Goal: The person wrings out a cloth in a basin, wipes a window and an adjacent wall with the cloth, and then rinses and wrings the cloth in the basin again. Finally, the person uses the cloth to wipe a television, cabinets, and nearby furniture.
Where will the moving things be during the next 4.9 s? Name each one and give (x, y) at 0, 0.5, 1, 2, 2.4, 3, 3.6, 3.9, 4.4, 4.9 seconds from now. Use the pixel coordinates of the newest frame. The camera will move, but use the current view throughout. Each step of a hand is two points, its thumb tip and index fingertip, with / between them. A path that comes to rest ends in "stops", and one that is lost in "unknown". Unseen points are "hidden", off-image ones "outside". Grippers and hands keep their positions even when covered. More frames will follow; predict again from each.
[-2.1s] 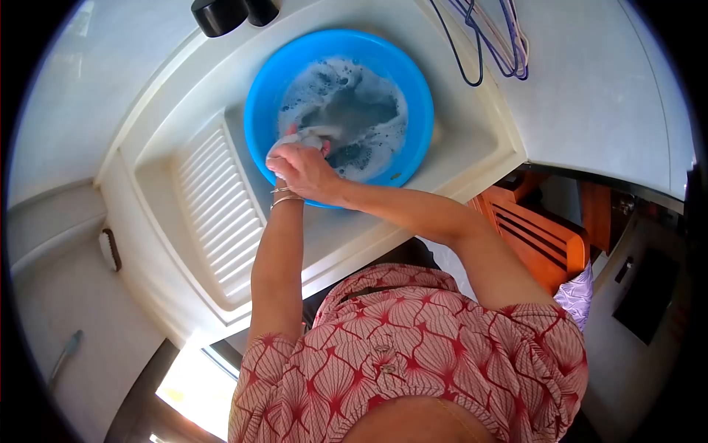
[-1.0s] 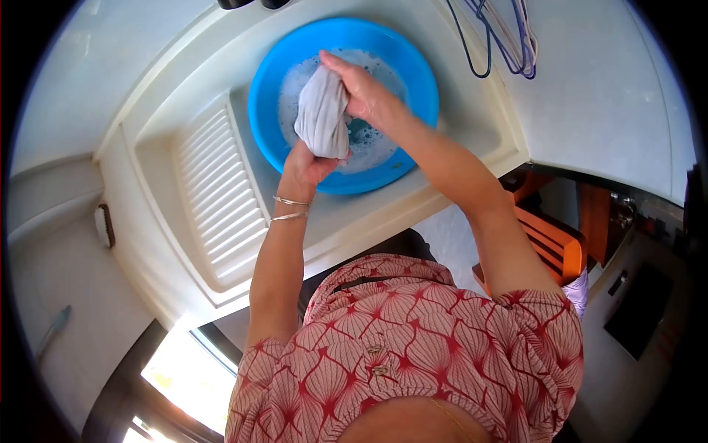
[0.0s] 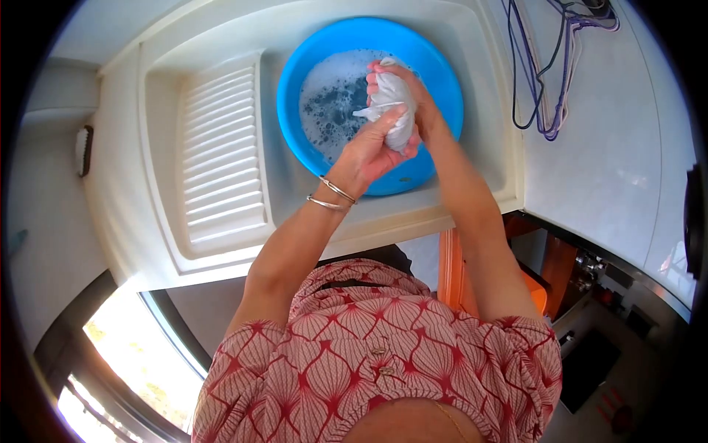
light grey cloth: (392, 107) (369, 111) (391, 110) (383, 107) (380, 103) (356, 107) (220, 152) (133, 250) (166, 360) (172, 376)
left hand: (401, 108)/(410, 111) (394, 132)/(385, 129) (375, 95)/(406, 83) (406, 134)/(400, 133) (393, 123)/(371, 113) (361, 137)/(341, 108) (223, 193)/(211, 176) (141, 287)/(143, 273) (161, 378)/(158, 371) (187, 398)/(180, 388)
right hand: (383, 66)/(373, 66) (353, 94)/(355, 90) (420, 70)/(380, 51) (376, 70)/(371, 80) (376, 67)/(373, 80) (351, 79)/(349, 83) (240, 127)/(235, 130) (135, 240)/(134, 216) (143, 342)/(149, 338) (148, 357)/(154, 360)

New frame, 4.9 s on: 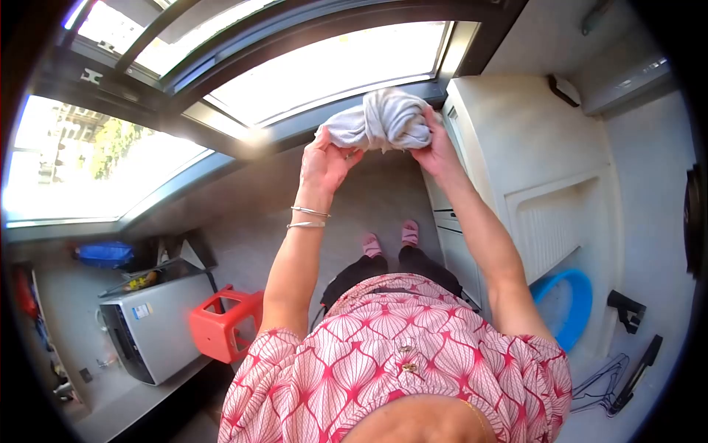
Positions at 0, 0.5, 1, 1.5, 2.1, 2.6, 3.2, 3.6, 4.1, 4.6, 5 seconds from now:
light grey cloth: (378, 123) (298, 71) (313, 113) (334, 69) (384, 96) (447, 41) (423, 76) (372, 94) (277, 133) (232, 159) (190, 141)
left hand: (322, 127)/(341, 121) (268, 84)/(260, 75) (294, 105)/(289, 104) (305, 64)/(302, 57) (369, 92)/(365, 88) (418, 40)/(421, 35) (410, 81)/(410, 76) (331, 104)/(339, 102) (246, 165)/(254, 162) (193, 155)/(198, 151) (133, 135)/(141, 129)
right hand: (428, 107)/(407, 106) (322, 68)/(320, 51) (318, 101)/(320, 96) (353, 56)/(350, 53) (396, 87)/(399, 82) (438, 39)/(448, 40) (420, 85)/(429, 79) (365, 107)/(371, 97) (267, 148)/(261, 141) (236, 142)/(234, 135) (186, 125)/(189, 123)

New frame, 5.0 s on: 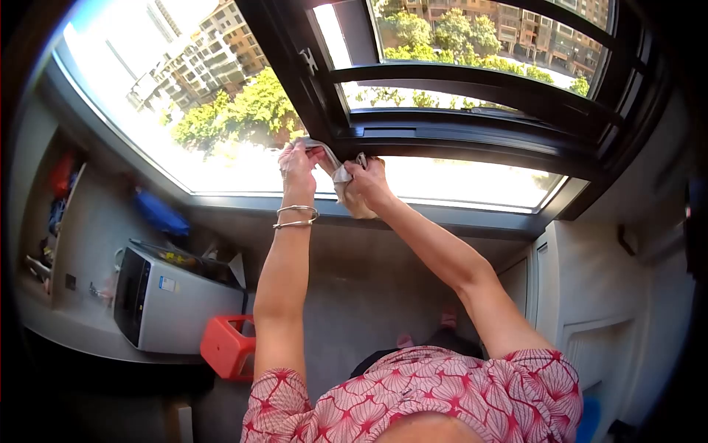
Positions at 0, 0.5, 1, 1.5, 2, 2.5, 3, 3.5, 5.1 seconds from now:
light grey cloth: (346, 181) (269, 65) outside (225, 7) (296, 118) (330, 172) (255, 90) (197, 93) hidden
left hand: (298, 140)/(308, 140) (315, 247)/(328, 240) (330, 291)/(336, 287) (322, 302)/(329, 299) (301, 275)/(307, 273) (270, 287)/(276, 285) (256, 296)/(262, 295) (257, 274)/(263, 274) unknown
right hand: (347, 164)/(348, 164) (272, 40)/(261, 22) (247, 10)/outside (230, 21)/(210, 28) (178, 24)/(172, 21) (328, 185)/(324, 183) (259, 95)/(260, 82) (198, 106)/(191, 104) unknown

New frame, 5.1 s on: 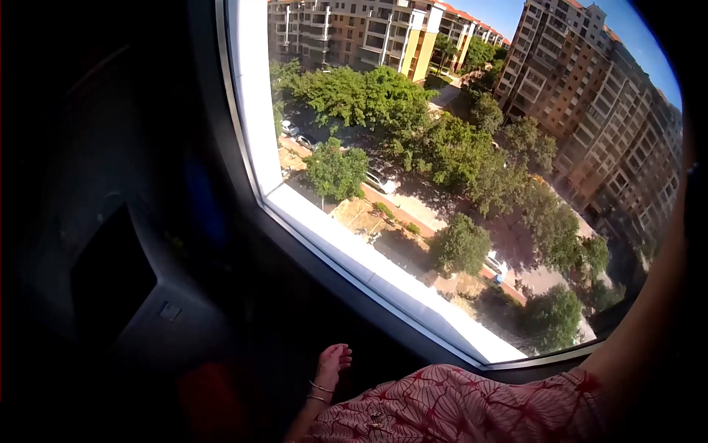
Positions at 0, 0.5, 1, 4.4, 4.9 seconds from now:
light grey cloth: hidden hidden (274, 192) (352, 261) (407, 242)

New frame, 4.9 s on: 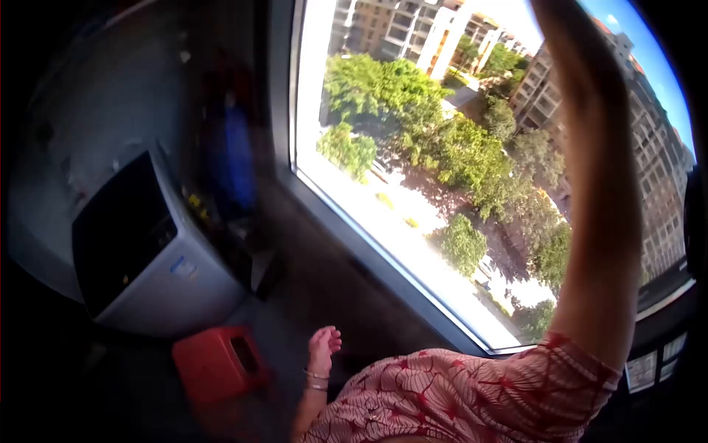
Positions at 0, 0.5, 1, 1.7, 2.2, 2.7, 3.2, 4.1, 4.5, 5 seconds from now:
light grey cloth: (458, 219) (517, 205) (569, 191) (422, 325) (329, 245) (367, 289) (395, 312) (347, 287) (318, 277) (268, 208)

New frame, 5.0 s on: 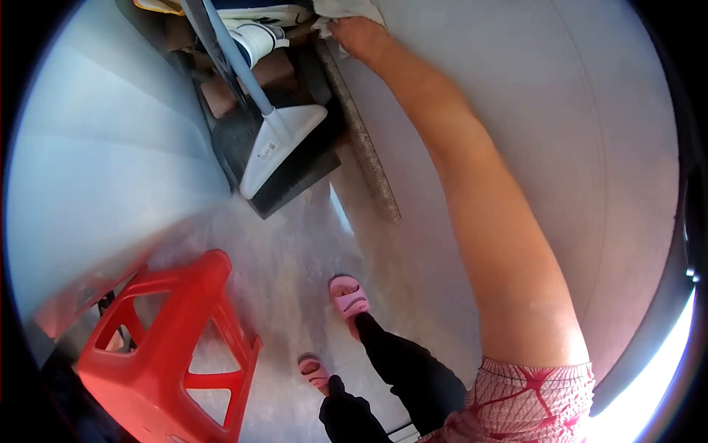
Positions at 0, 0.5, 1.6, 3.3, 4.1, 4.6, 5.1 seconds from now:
light grey cloth: (347, 16) (397, 203) hidden (534, 389) (513, 426) hidden hidden
left hand: outside/(171, 436) (192, 442)/(160, 430) unknown
right hand: (340, 36)/(335, 27) (383, 187)/(379, 199) unknown

